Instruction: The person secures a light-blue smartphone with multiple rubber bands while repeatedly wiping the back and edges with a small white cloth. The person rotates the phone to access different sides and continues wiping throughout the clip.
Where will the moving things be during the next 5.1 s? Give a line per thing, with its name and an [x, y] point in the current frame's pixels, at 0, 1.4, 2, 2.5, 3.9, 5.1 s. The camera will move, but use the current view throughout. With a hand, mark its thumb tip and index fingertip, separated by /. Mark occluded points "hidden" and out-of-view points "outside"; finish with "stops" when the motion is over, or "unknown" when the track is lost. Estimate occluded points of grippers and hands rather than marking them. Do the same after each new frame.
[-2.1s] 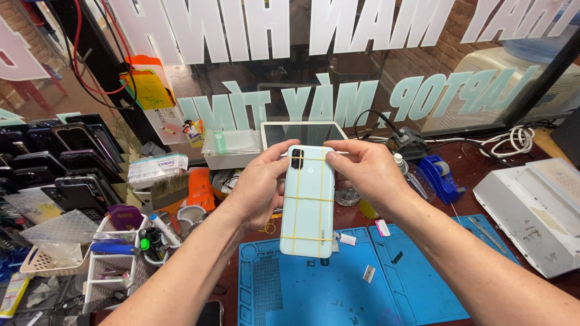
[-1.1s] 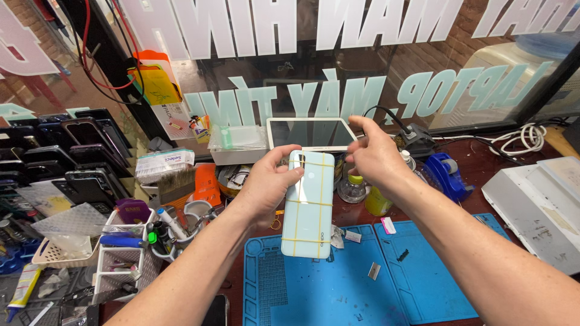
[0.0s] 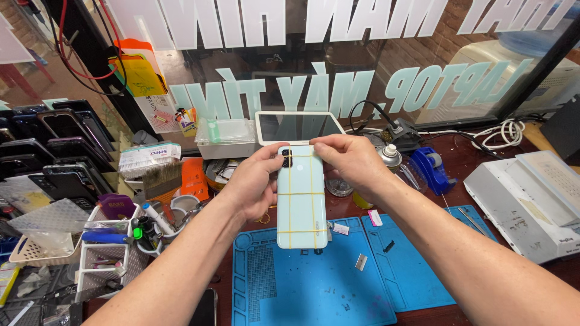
light-blue smartphone wrapped in rubber bands: [302, 197] [304, 178] [300, 164] [304, 159] [279, 161] [281, 166]
left hand: [280, 154]/[294, 145] [270, 138]/[281, 128] [274, 144]/[266, 120] [279, 145]/[284, 120] [232, 117]/[296, 129] [236, 123]/[292, 131]
right hand: [316, 148]/[308, 145] [315, 162]/[314, 132] [316, 158]/[313, 142] [318, 155]/[310, 139] [290, 188]/[300, 123] [293, 170]/[300, 137]

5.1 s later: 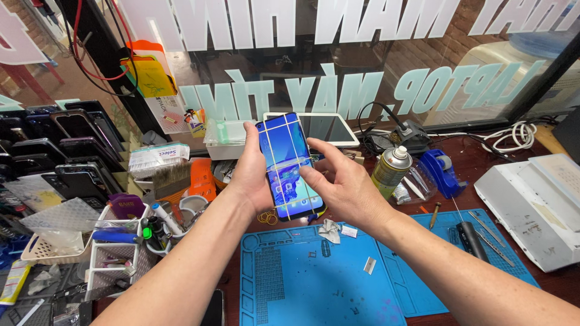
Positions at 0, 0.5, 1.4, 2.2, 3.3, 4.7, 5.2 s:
light-blue smartphone wrapped in rubber bands: [290, 167] [293, 168] [288, 166] [287, 163] [302, 160] [293, 159] [294, 158]
left hand: [245, 123]/[301, 131] [253, 119]/[303, 129] [247, 120]/[297, 130] [242, 124]/[288, 132] [299, 134]/[298, 133] [277, 134]/[281, 141] [286, 136]/[279, 133]
right hand: [303, 172]/[310, 138] [294, 168]/[299, 158] [301, 202]/[295, 174] [307, 183]/[301, 166] [316, 187]/[317, 162] [323, 159]/[314, 176] [321, 170]/[307, 170]

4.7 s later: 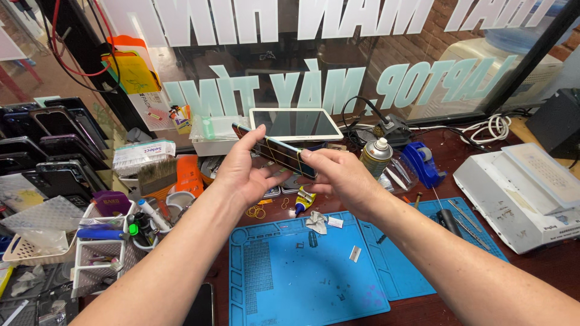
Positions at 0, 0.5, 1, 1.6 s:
light-blue smartphone wrapped in rubber bands: [278, 152] [279, 151] [268, 166] [256, 170]
left hand: [262, 128]/[267, 136] [270, 129]/[264, 128] [259, 150]/[270, 149] [251, 152]/[265, 149]
right hand: [306, 151]/[299, 169] [304, 162]/[292, 163] [282, 190]/[282, 163] [285, 185]/[282, 161]

